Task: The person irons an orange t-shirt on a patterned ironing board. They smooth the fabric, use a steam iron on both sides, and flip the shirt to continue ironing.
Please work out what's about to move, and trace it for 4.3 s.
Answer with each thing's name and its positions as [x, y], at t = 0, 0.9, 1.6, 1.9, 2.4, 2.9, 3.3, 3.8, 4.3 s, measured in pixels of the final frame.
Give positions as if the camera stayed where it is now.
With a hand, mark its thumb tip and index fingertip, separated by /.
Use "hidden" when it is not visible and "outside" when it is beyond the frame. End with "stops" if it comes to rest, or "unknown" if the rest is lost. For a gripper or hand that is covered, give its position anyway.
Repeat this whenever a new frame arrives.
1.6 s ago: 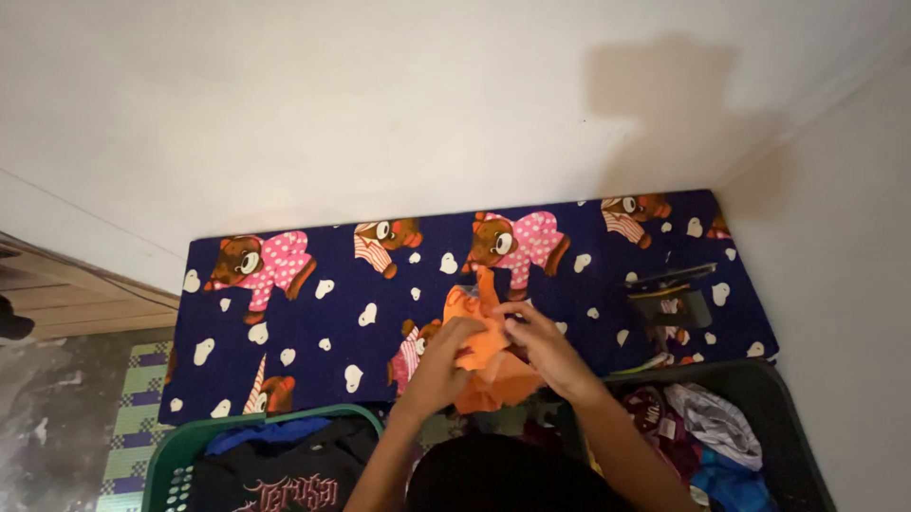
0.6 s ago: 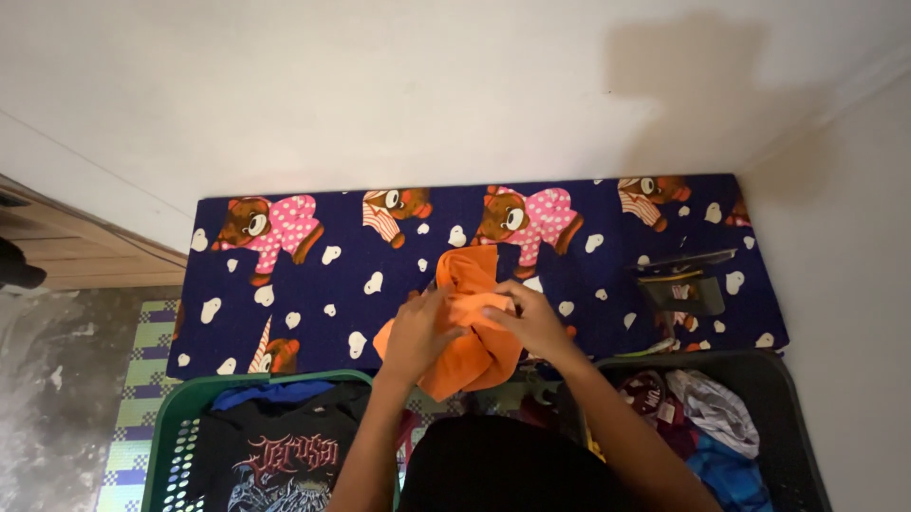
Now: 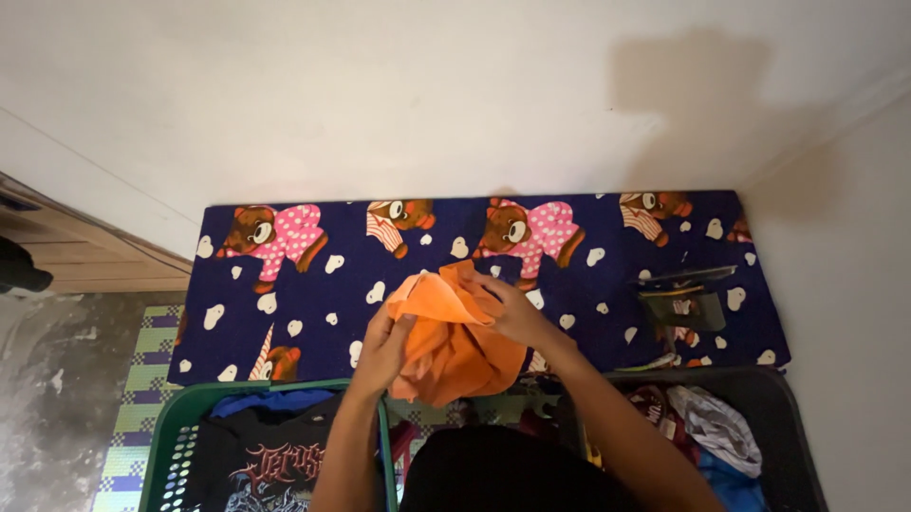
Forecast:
orange t-shirt: [455, 338] [421, 329] [436, 338] [436, 341] [451, 336] [465, 339] [506, 351] [510, 348] [508, 334]
left hand: [412, 310]/[424, 295] [343, 303]/[342, 287] [477, 333]/[489, 309] [480, 340]/[483, 328] [456, 317]/[455, 307] [458, 332]/[448, 315] [442, 351]/[422, 325] [362, 315]/[357, 300] [351, 305]/[326, 299]
right hand: [481, 320]/[465, 274] [521, 323]/[524, 313] [496, 354]/[497, 338] [508, 352]/[507, 337] [556, 325]/[557, 315] [575, 314]/[569, 315] [605, 326]/[605, 322] [652, 320]/[649, 319] [669, 291]/[666, 301]

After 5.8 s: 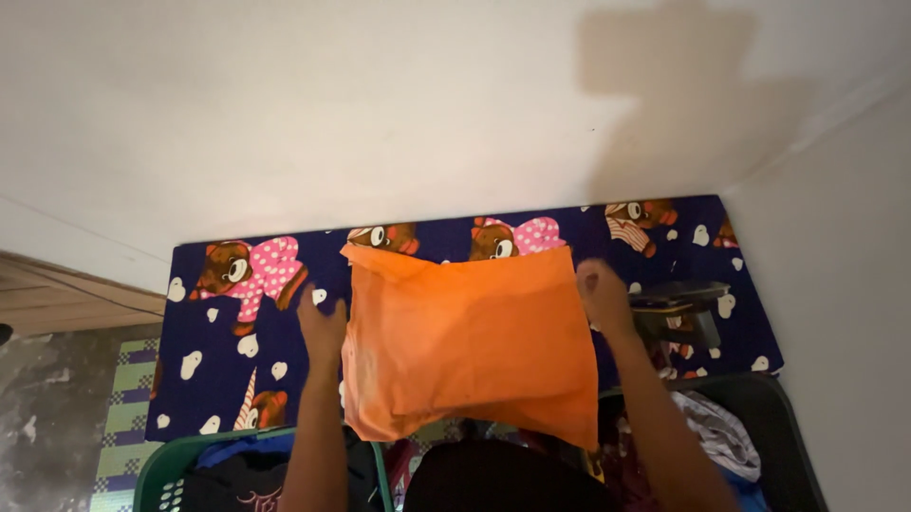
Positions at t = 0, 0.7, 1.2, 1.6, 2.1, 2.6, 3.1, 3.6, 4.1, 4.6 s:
left hand: [342, 302]/[311, 284] [358, 390]/[336, 385] [364, 402]/[367, 398] [363, 417]/[345, 410] [388, 321]/[370, 298] [399, 272]/[387, 248] [348, 346]/[321, 341] [344, 343]/[337, 346] [416, 351]/[402, 329] [351, 384]/[332, 394]
right hand: [577, 276]/[583, 269] [581, 379]/[590, 380] [597, 374]/[591, 365] [605, 380]/[608, 379] [597, 353]/[607, 351] [602, 347]/[604, 345] [591, 377]/[606, 388] [590, 382]/[602, 381] [688, 325]/[731, 319] [602, 371]/[611, 377]

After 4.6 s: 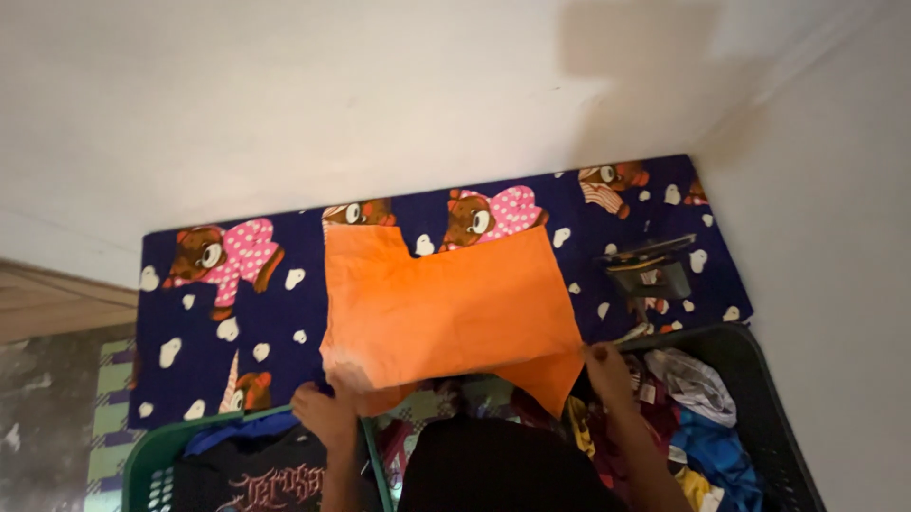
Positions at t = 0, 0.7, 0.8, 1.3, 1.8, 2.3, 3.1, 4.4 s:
gray steam iron: [651, 269] [651, 269] [651, 269] [651, 269] [637, 268] [523, 313] [469, 300] [477, 277]
left hand: [333, 375]/[314, 386] [342, 383]/[324, 385] [341, 386]/[321, 385] [343, 388]/[316, 366] [409, 335]/[397, 309] [405, 339]/[393, 310] [405, 332]/[392, 302] [396, 314]/[374, 286]
right hand: [583, 344]/[592, 349] [573, 346]/[573, 342] [576, 345]/[576, 336] [638, 314]/[673, 311] [646, 264]/[654, 257] [553, 284]/[543, 287] [460, 271]/[473, 262] [459, 278]/[470, 266]

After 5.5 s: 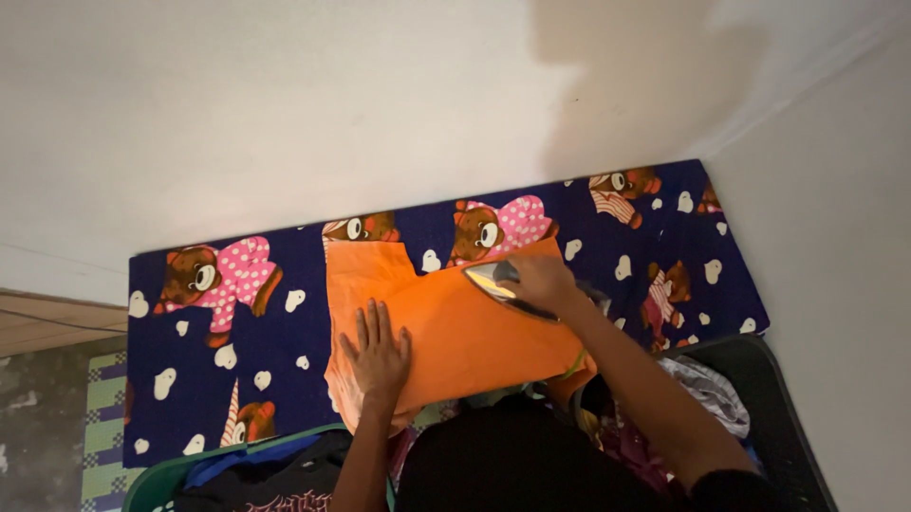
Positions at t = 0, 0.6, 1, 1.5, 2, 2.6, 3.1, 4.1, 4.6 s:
gray steam iron: [522, 287] [516, 288] [516, 286] [514, 294] [519, 311] [508, 308] [500, 308] [530, 336] [518, 300]
left hand: [403, 331]/[379, 304] [402, 331]/[378, 305] [402, 333]/[379, 306] [401, 332]/[377, 305] [394, 331]/[373, 303] [393, 331]/[373, 303] [391, 332]/[372, 304] [392, 332]/[372, 304] [383, 330]/[364, 307]
right hand: [498, 286]/[511, 270] [494, 299]/[495, 278] [495, 297]/[498, 274] [492, 303]/[495, 284] [502, 322]/[501, 300] [490, 317]/[494, 292] [485, 321]/[480, 293] [519, 361]/[511, 337] [498, 304]/[501, 281]

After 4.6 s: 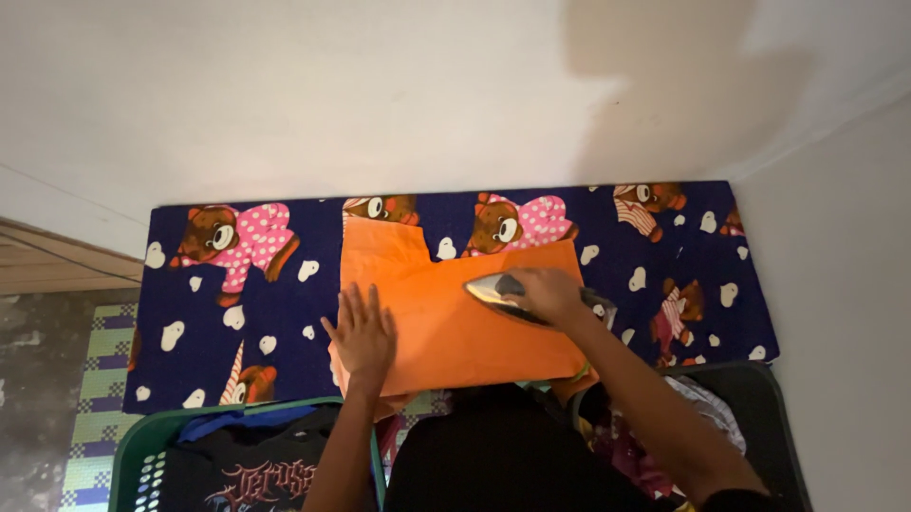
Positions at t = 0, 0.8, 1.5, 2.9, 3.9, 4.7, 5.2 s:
gray steam iron: [522, 297] [495, 312] [494, 299] [497, 338] [486, 300] [476, 292] [461, 297]
left hand: [386, 311]/[370, 286] [387, 340]/[365, 313] [387, 339]/[365, 313] [382, 353]/[370, 326] [353, 336]/[338, 320] [350, 327]/[343, 327] [348, 327]/[344, 327]
right hand: [502, 299]/[508, 277] [480, 320]/[481, 296] [476, 301]/[479, 278] [485, 360]/[479, 340] [462, 297]/[472, 280] [452, 287]/[459, 267] [437, 296]/[443, 276]

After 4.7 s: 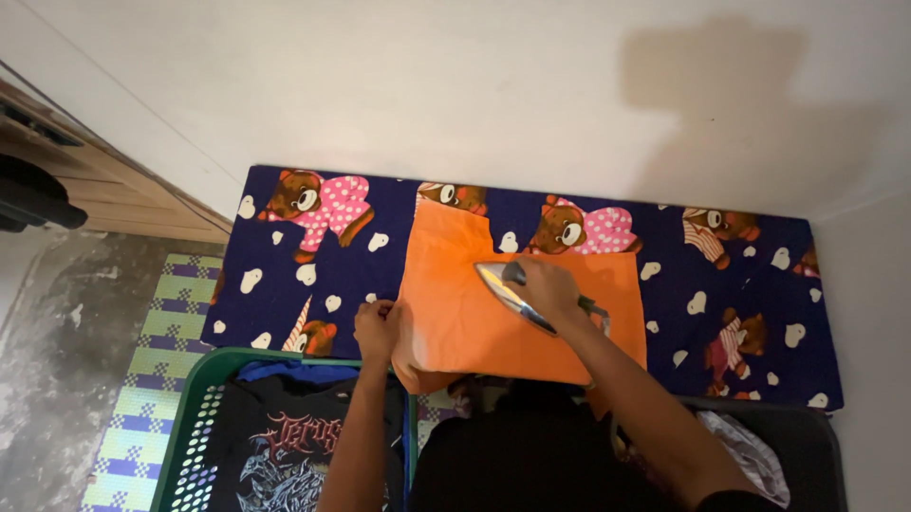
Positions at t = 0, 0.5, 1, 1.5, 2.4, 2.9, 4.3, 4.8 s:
gray steam iron: [527, 294] [511, 297] [499, 318] [488, 324] [473, 301] [468, 298] [463, 304] [472, 321]
right hand: [504, 285]/[514, 267] [488, 291]/[497, 273] [482, 330]/[477, 307] [471, 336]/[468, 312] [450, 300]/[459, 282] [445, 295]/[455, 277] [443, 310]/[447, 288] [455, 338]/[452, 312]

